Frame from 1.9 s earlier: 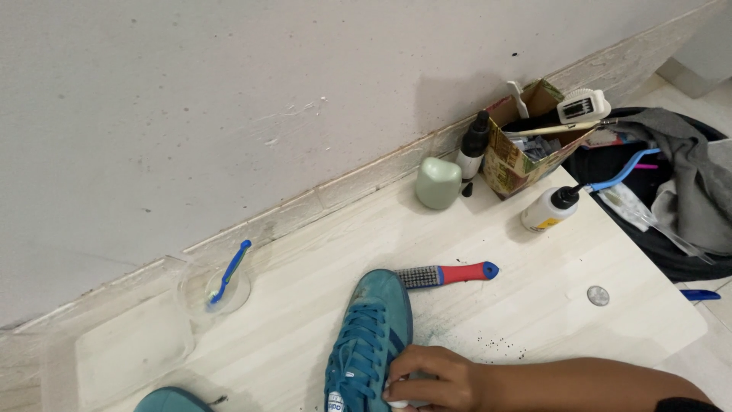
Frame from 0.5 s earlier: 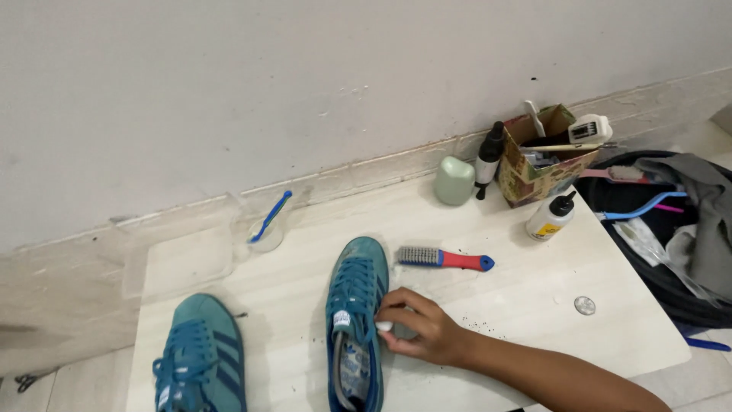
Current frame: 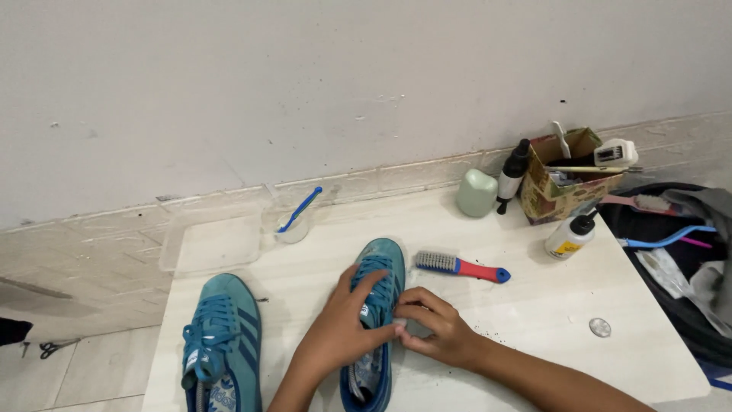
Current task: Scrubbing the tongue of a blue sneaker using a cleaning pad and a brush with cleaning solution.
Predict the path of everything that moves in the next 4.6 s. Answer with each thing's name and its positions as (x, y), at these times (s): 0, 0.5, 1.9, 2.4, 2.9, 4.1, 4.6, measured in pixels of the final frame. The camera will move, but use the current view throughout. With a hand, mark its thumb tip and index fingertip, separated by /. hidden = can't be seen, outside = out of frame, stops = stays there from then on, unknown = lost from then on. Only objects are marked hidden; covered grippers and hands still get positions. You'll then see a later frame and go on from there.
small white cleaning pad: (400, 324) (398, 328) (432, 266) (431, 277) (421, 307) (424, 298) (424, 299)
left hand: (401, 325)/(387, 273) (354, 325)/(366, 286) (349, 326)/(375, 290) (343, 333)/(380, 290) (343, 329)/(378, 288) (353, 317)/(363, 324) (350, 317)/(360, 324)
right hand: (395, 328)/(395, 315) (394, 333)/(391, 320) (427, 270)/(423, 261) (425, 287)/(418, 274) (415, 306)/(413, 297) (417, 300)/(416, 291) (417, 300)/(416, 290)

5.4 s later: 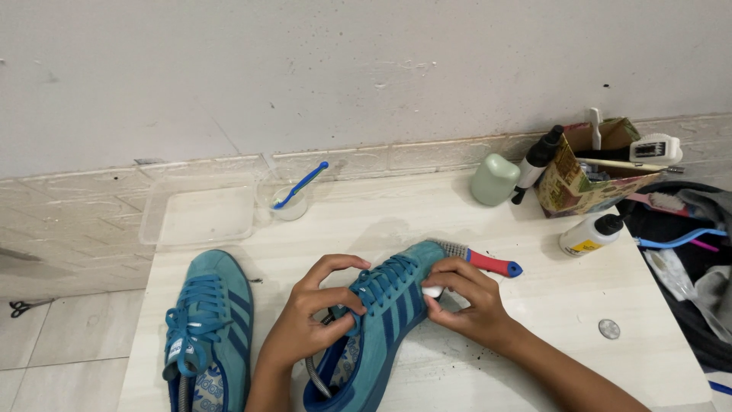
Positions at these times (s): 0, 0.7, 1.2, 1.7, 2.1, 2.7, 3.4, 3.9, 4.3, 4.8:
small white cleaning pad: (432, 292) (431, 292) (442, 269) (441, 268) (443, 263) (438, 266) (437, 272) stops
left hand: (353, 308)/(365, 316) (353, 309)/(361, 317) (354, 311)/(359, 317) (359, 309)/(362, 318) (362, 306)/(363, 314) (359, 306)/(361, 314) (359, 307)/(359, 313) (355, 307)/(361, 311) (366, 315)/(354, 311) (373, 316)/(354, 310)
right hand: (424, 293)/(425, 284) (424, 293)/(424, 283) (434, 275)/(432, 264) (432, 273)/(432, 262) (435, 266)/(435, 255) (432, 271)/(430, 262) (431, 276)/(428, 265) stops

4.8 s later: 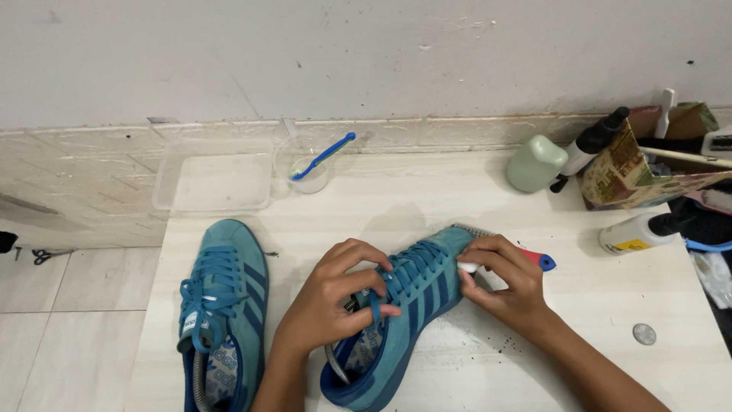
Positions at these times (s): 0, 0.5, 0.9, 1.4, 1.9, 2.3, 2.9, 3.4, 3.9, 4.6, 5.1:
small white cleaning pad: (468, 267) (467, 266) (466, 267) (466, 266) (466, 266) (467, 267) (466, 267) (469, 264) (476, 256) (467, 281) (476, 258)
left hand: (400, 308)/(380, 300) (373, 292)/(394, 303) (379, 291)/(394, 308) (376, 291)/(391, 306) (375, 289)/(390, 305) (373, 291)/(390, 303) (380, 292)/(395, 303) (387, 311)/(406, 298) (395, 322)/(422, 291) stops
right hand: (461, 266)/(461, 259) (461, 265)/(460, 260) (459, 266)/(460, 258) (459, 266)/(459, 258) (458, 266)/(460, 258) (459, 266)/(460, 258) (459, 266)/(460, 260) (462, 264)/(463, 255) (464, 262)/(464, 252) (459, 284)/(457, 275) (465, 264)/(464, 258)

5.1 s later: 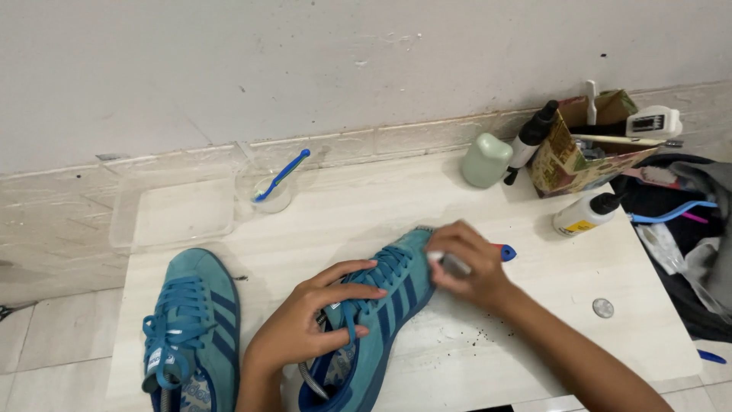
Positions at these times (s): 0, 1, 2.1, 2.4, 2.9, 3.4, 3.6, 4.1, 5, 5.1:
small white cleaning pad: (436, 256) (428, 267) (429, 249) (428, 245) (418, 249) (425, 247) (427, 244) (424, 251) (417, 294) (427, 266)
right hand: (427, 263)/(424, 257) (420, 271)/(416, 262) (424, 256)/(418, 244) (425, 250)/(415, 237) (424, 245)/(411, 239) (424, 250)/(416, 242) (428, 243)/(419, 238) (426, 254)/(415, 244) (428, 274)/(411, 281) (433, 258)/(419, 257)

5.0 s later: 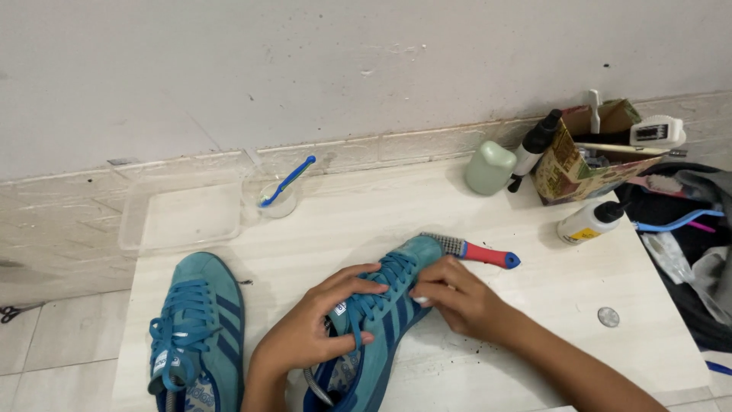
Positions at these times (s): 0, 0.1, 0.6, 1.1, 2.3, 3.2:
small white cleaning pad: (421, 300) (431, 272) (430, 276) (413, 310) (421, 280) (434, 255)
right hand: (432, 280)/(415, 287) (437, 264)/(423, 263) (435, 271)/(423, 274) (427, 291)/(415, 301) (431, 270)/(414, 272) (439, 258)/(425, 255)

